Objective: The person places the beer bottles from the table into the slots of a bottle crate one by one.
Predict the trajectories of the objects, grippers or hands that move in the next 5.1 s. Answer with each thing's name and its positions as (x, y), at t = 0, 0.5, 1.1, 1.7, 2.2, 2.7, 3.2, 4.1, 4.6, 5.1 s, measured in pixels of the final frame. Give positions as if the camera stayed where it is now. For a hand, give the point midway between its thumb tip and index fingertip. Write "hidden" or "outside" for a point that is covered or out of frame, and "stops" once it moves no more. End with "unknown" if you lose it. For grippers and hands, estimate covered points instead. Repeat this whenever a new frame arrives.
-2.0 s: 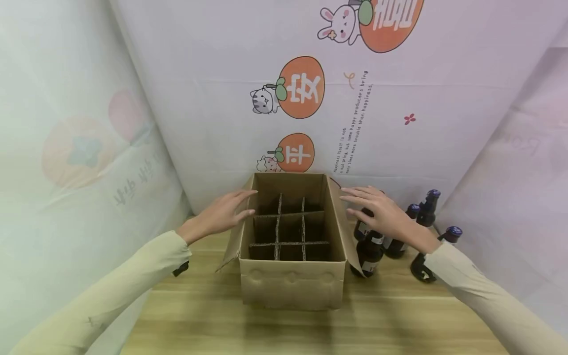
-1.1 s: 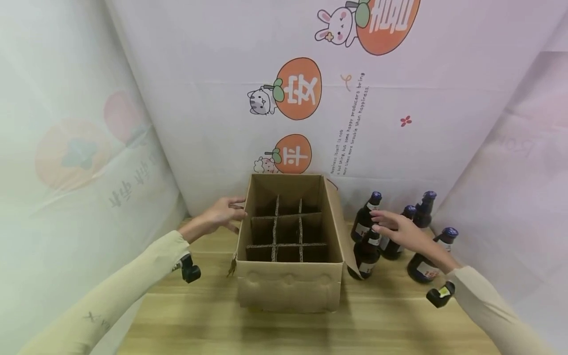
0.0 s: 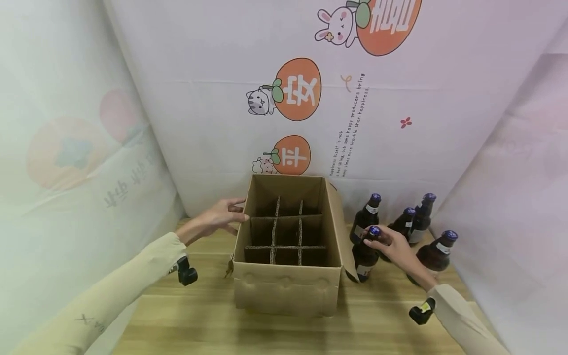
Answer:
brown beer bottle with blue cap: (365, 255) (363, 254) (361, 254) (366, 242) (369, 218) (366, 183) (350, 167) (318, 164) (296, 173) (281, 177)
right hand: (371, 236) (369, 236) (369, 235) (377, 219) (386, 192) (382, 155) (369, 133) (330, 135) (302, 145) (288, 149)

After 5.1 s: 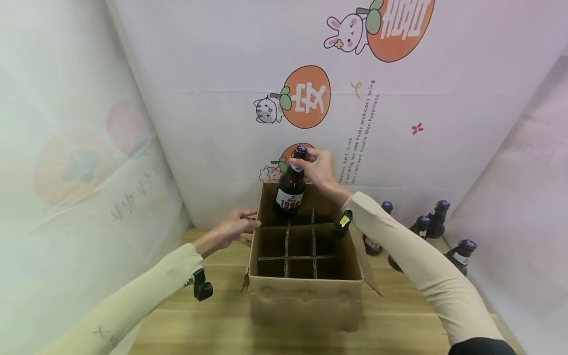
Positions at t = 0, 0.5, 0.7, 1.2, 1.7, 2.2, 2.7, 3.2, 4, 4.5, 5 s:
brown beer bottle with blue cap: (291, 186) (281, 197) (280, 201) (276, 214) stops
right hand: (297, 157) (287, 166) (282, 174) (280, 209) (279, 212) (281, 206) (293, 198) (320, 188) (373, 184) (390, 194) (389, 208)

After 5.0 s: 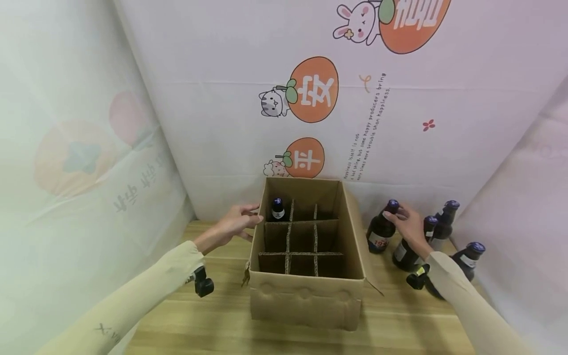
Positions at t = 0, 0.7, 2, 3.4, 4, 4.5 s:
brown beer bottle with blue cap: (382, 228) (380, 230) (372, 222) (381, 171) (356, 161) (335, 166)
right hand: (396, 207) (394, 205) (392, 189) (406, 131) (376, 119) (344, 123)

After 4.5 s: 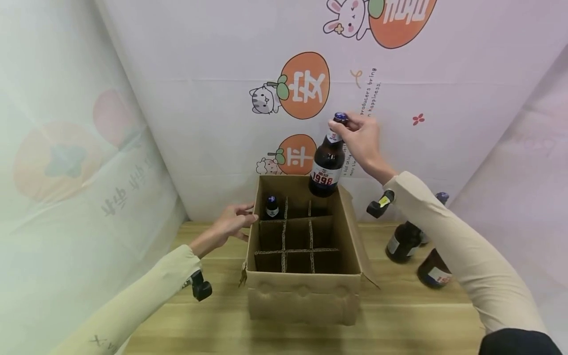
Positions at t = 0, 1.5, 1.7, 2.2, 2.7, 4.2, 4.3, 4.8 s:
brown beer bottle with blue cap: (328, 161) (299, 202) stops
right hand: (336, 119) (305, 198) (306, 202) (302, 202) (302, 201) (371, 173) (382, 176) (419, 201)

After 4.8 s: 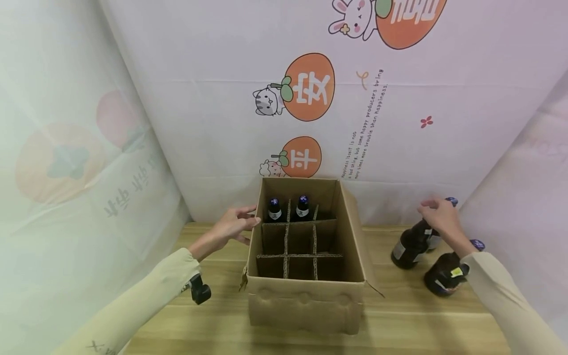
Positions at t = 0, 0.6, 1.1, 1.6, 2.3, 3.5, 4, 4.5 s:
brown beer bottle with blue cap: (412, 245) (405, 238) (388, 230) (387, 228) (377, 233) (379, 214) (370, 192) (359, 181)
right hand: (426, 205) (417, 212) (396, 205) (395, 204) (393, 203) (404, 175) (411, 154) (408, 141)

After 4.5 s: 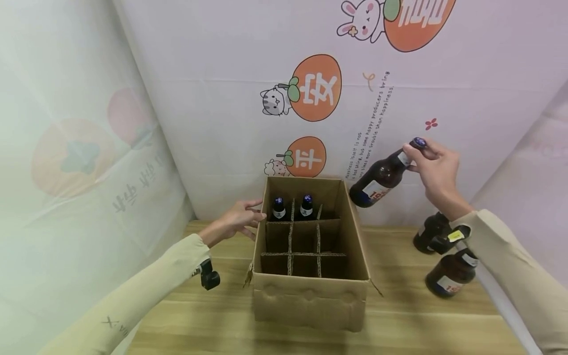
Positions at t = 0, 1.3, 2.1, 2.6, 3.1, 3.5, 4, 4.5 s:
brown beer bottle with blue cap: (382, 177) (309, 190) (286, 206) (280, 228) (276, 237) stops
right hand: (413, 142) (329, 148) (295, 165) (279, 203) (277, 236) (276, 233) (286, 229) (300, 215)

